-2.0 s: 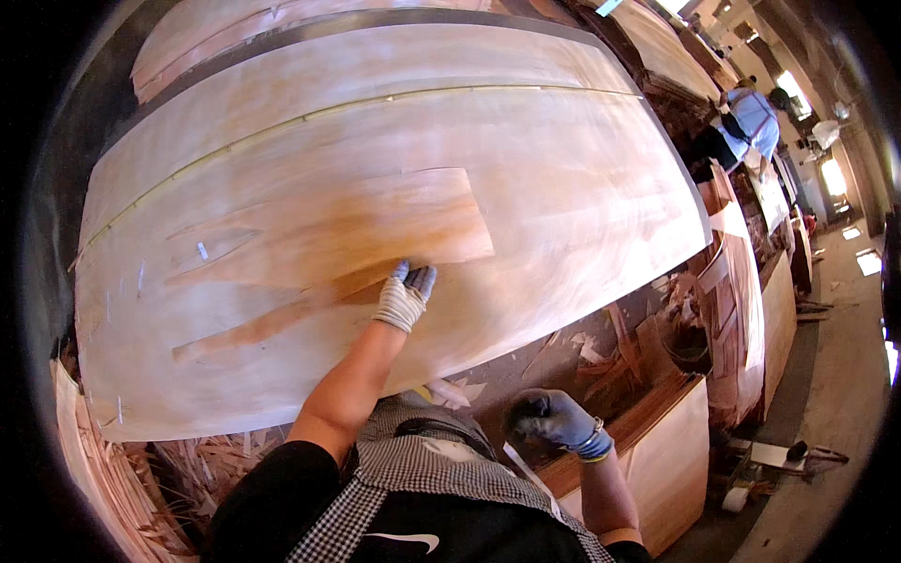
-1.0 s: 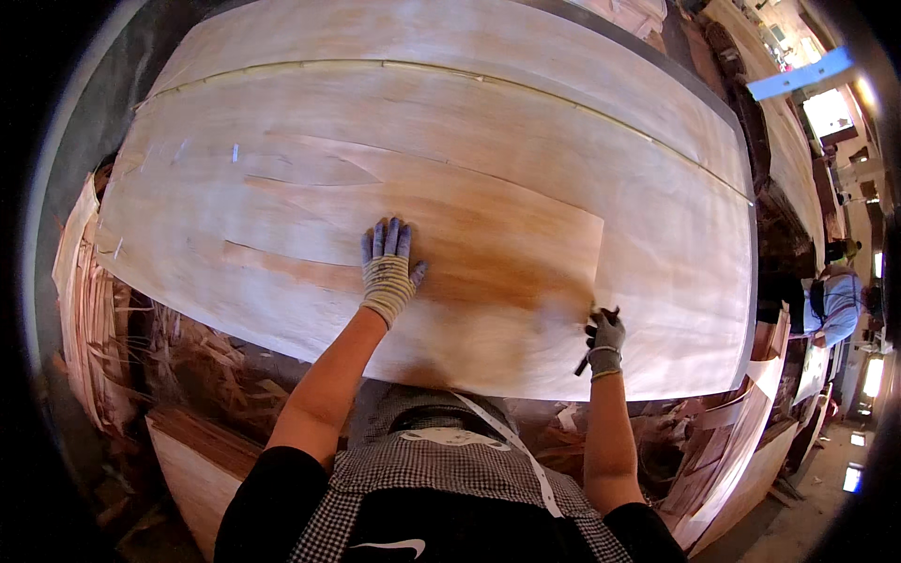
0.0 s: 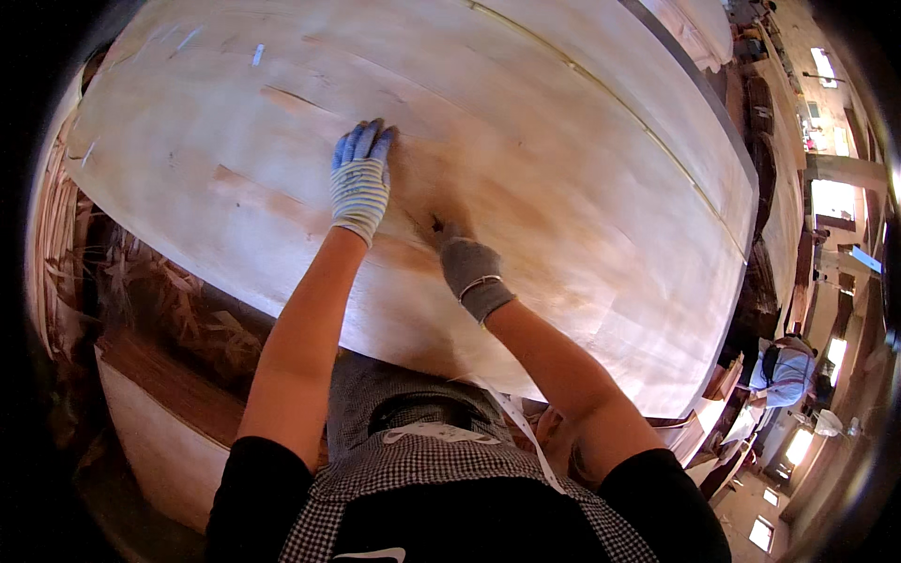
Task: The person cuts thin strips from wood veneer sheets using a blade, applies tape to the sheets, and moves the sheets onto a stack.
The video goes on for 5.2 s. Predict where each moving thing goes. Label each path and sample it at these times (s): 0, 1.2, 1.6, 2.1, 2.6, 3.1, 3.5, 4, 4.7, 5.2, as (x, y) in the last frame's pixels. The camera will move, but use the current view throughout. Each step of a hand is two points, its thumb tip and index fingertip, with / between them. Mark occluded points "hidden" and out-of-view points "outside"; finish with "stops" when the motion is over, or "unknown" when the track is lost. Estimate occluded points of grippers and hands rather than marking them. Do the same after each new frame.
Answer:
ragged orange veneer piece: (436, 204) (436, 204) (436, 204) (436, 204) (436, 204) (436, 204) (436, 204) (491, 202) (465, 279) (217, 203)
black knife blade: (439, 228) (539, 246) (599, 219) (448, 149) (478, 145) (590, 245) (507, 191) (495, 186) stops
left hand: (385, 159)/(392, 127) (467, 214)/(472, 187) (465, 218)/(469, 189) (428, 170)/(427, 124) (469, 164)/(477, 128) (475, 167)/(485, 131) (475, 153)/(475, 116) (482, 180)/(492, 156) (498, 372)/(503, 357) (188, 271)/(180, 250)
right hand: (447, 239)/(449, 224) (536, 257)/(543, 255) (594, 226)/(600, 225) (457, 169)/(459, 161) (482, 153)/(478, 141) (582, 261)/(587, 259) (502, 203)/(513, 190) (609, 248)/(620, 237) (540, 406)/(547, 379) (573, 488)/(553, 480)

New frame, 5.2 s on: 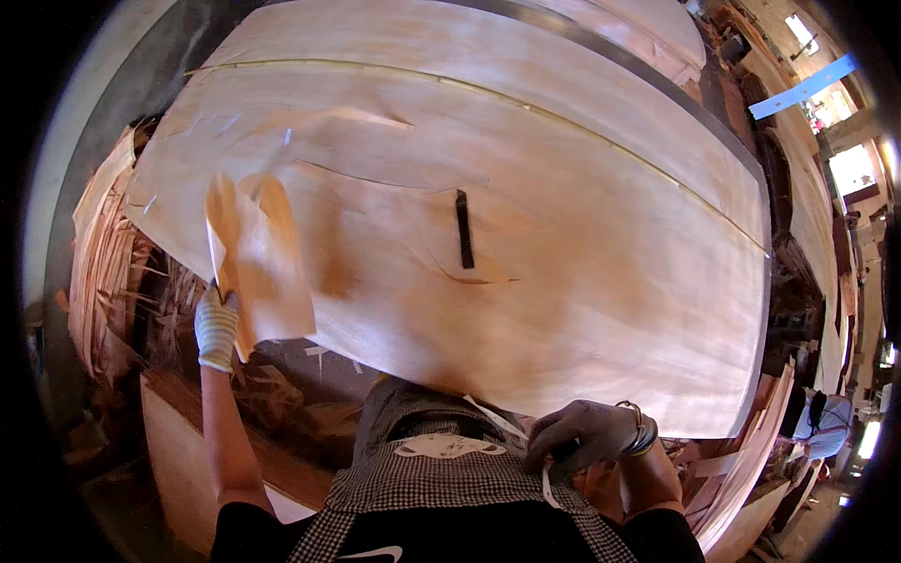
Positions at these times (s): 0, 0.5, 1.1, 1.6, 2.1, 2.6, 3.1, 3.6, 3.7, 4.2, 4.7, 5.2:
ragged orange veneer piece: (260, 253) (268, 209) stops
black knife blade: (463, 229) (463, 229) (463, 229) (463, 229) (463, 229) (463, 229) (463, 229) (462, 215) (447, 201) (418, 203) (449, 201) (472, 234)
white tape strip: (514, 429) (555, 432) (533, 315) (541, 345) (516, 368) (507, 340) (433, 341) (422, 336) stops
left hand: (234, 292)/(229, 278) (352, 233)/(353, 199) (485, 255)/(497, 233) (527, 256)/(540, 238) (492, 313)/(502, 298) (484, 272)/(488, 248) (460, 255)/(460, 231) (435, 253)/(432, 226) (434, 253)/(431, 225) (432, 251)/(428, 222) (430, 254)/(428, 225) (423, 243)/(421, 213)
right hand: (556, 478)/(531, 466) (571, 454)/(563, 444) (554, 248)/(551, 250) (562, 270)/(560, 273) (530, 308)/(536, 313) (498, 263)/(511, 266) (431, 308)/(441, 302) (468, 228)/(476, 213) (459, 217)/(461, 202) (436, 209)/(436, 203) (474, 204)/(469, 200) (480, 246)/(482, 239)

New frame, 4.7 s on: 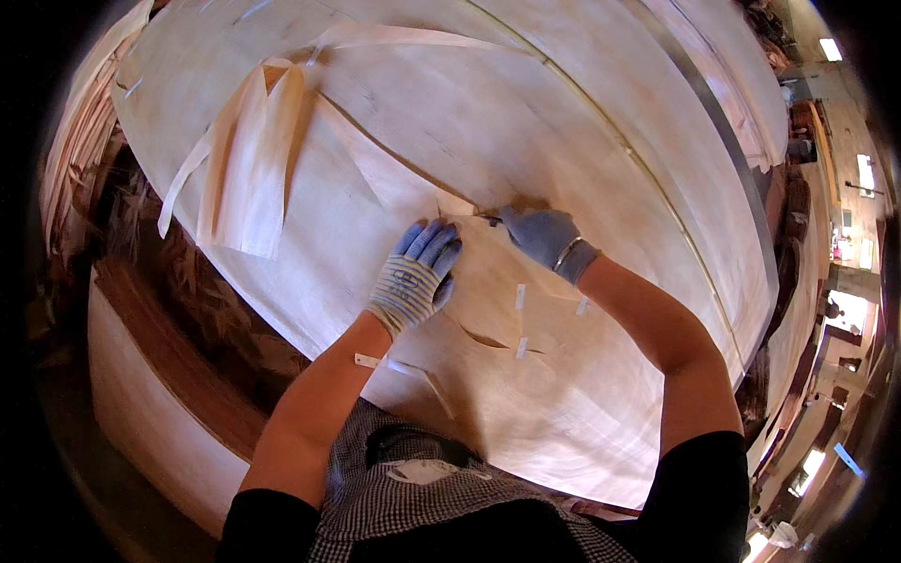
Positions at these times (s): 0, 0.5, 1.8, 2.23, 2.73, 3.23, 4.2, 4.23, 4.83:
black knife blade: (493, 220) (506, 280) (358, 401) (443, 314) (465, 261) (553, 254) (475, 355) (479, 359) (434, 384)
white tape strip: (408, 369) (408, 369) (314, 262) (439, 270) (409, 304) (475, 293) (464, 338) (464, 349) (426, 389)
left hand: (448, 279)/(459, 245) (445, 266)/(457, 232) (444, 179)/(460, 173) (397, 215)/(418, 194) (429, 251)/(451, 233) (514, 245)/(536, 230) (453, 350)/(477, 339) (453, 349)/(475, 338) (280, 174)/(259, 149)
right hand: (517, 230)/(513, 220) (506, 285)/(511, 276) (321, 331)/(322, 318) (449, 253)/(444, 256) (447, 256)/(440, 260) (532, 242)/(531, 252) (477, 344)/(474, 349) (474, 346)/(472, 351) (422, 370)/(424, 367)

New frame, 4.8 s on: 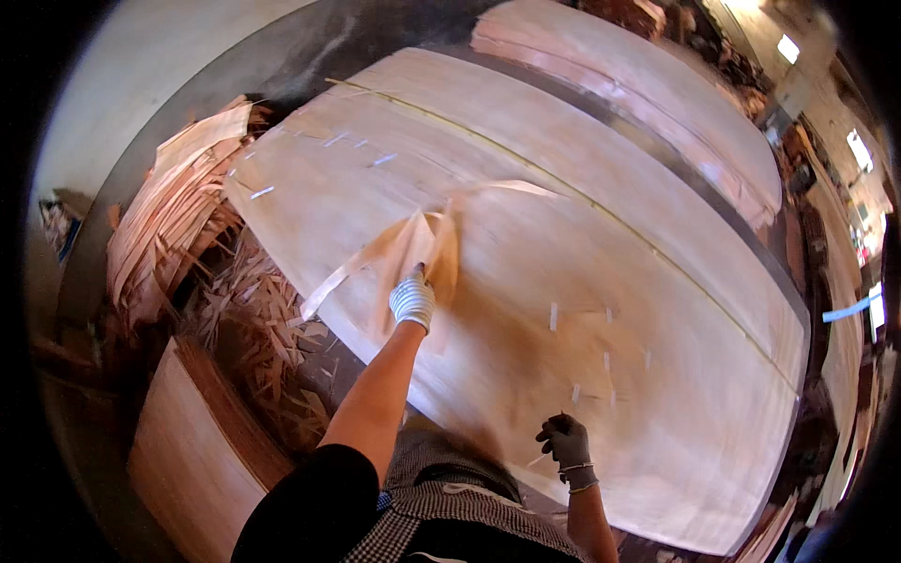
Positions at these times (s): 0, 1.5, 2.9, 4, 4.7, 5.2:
ragged orange veneer piece: (418, 260) (285, 181) (145, 148) hidden hidden hidden
black knife blade: (563, 422) hidden hidden hidden (352, 67) (382, 85)
white tape strip: (538, 459) (275, 188) (216, 112) (314, 80) (374, 64) (394, 93)
left hand: (433, 287)/(414, 267) (225, 390)/(222, 390) (145, 165)/(143, 169) (323, 92)/(329, 96) (422, 50)/(427, 52) (413, 21)/(418, 23)
right hand: (546, 426)/(546, 426) (277, 190)/(279, 191) (215, 114)/(218, 114) (313, 78)/(318, 79) (368, 64)/(370, 65) (399, 88)/(400, 92)

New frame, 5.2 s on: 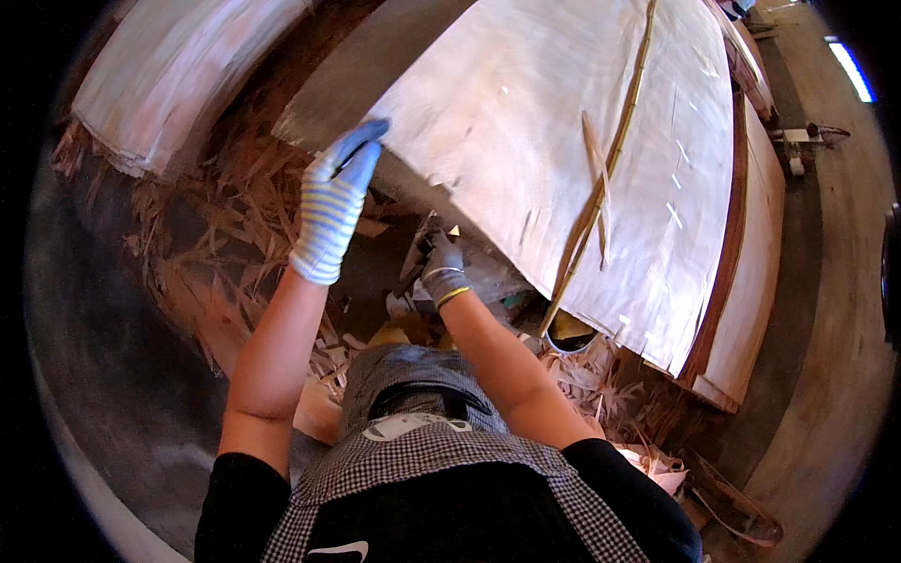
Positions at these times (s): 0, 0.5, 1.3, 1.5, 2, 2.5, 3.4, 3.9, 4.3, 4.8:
large pale veneer sheet: (591, 141) (591, 141) (591, 141) (591, 141) (591, 141) (605, 123) (627, 120) (670, 157) (704, 192) (727, 249)
black knife blade: (410, 279) (427, 307) (608, 300) hidden hidden hidden (532, 397) (660, 418) (692, 425) (719, 440)
long bamboo stick: (617, 148) (617, 148) (685, 167) (716, 170) (383, 289) (324, 256) (608, 349) (725, 386) (748, 407) (769, 421)
left hand: (372, 147)/(384, 127) (348, 261)/(342, 233) (468, 325)/(471, 306) (465, 324)/(468, 307) (393, 168)/(404, 140) (473, 185)/(465, 185) (385, 181)/(385, 182) (565, 254)/(557, 253) (654, 306)/(645, 307) (697, 355)/(689, 357)
right hand: (436, 225)/(433, 227) (419, 258)/(415, 250) (596, 301)/(600, 282) (622, 309)/(626, 296) (459, 399)/(468, 379) (442, 413)/(451, 397) (553, 350)/(547, 353) (680, 383)/(674, 386) (709, 399)/(706, 401) (732, 421)/(730, 420)

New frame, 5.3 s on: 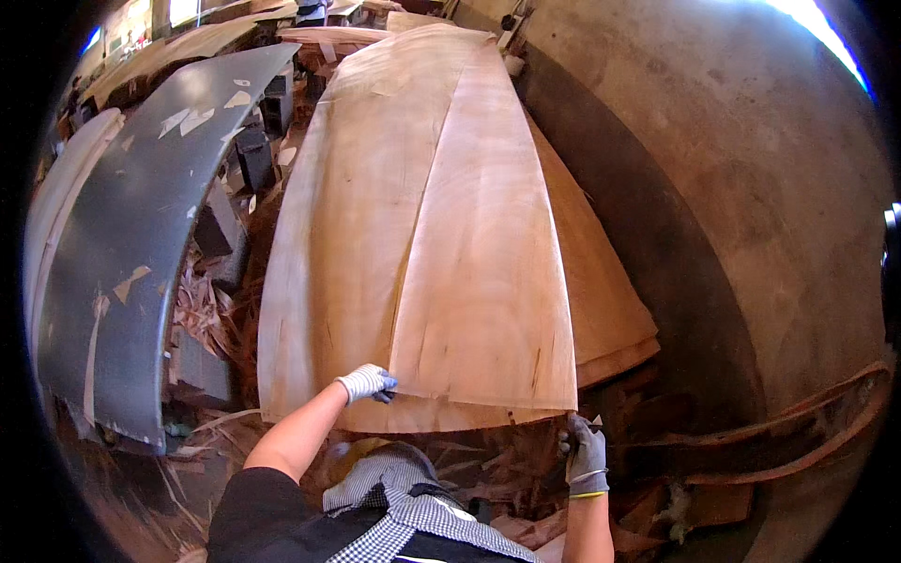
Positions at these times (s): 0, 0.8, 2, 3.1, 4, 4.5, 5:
large pale veneer sheet: (422, 225) (528, 215) (493, 255) (504, 308) (517, 282) (542, 251) (533, 232)
long bamboo stick: (573, 415) hidden hidden hidden (587, 389) (638, 364) (599, 236)
left hand: (396, 382)/(395, 389) (457, 395)/(478, 401) (413, 398)/(409, 396) (409, 409)/(405, 414) (520, 389)/(516, 378) (511, 397)/(502, 385) (528, 394)/(517, 394)
right hand: (576, 417)/(574, 419) (670, 331)/(670, 336) (622, 344)/(623, 349) (624, 354)/(624, 354) (594, 427)/(596, 426) (639, 378)/(645, 377) (650, 377)/(653, 377)

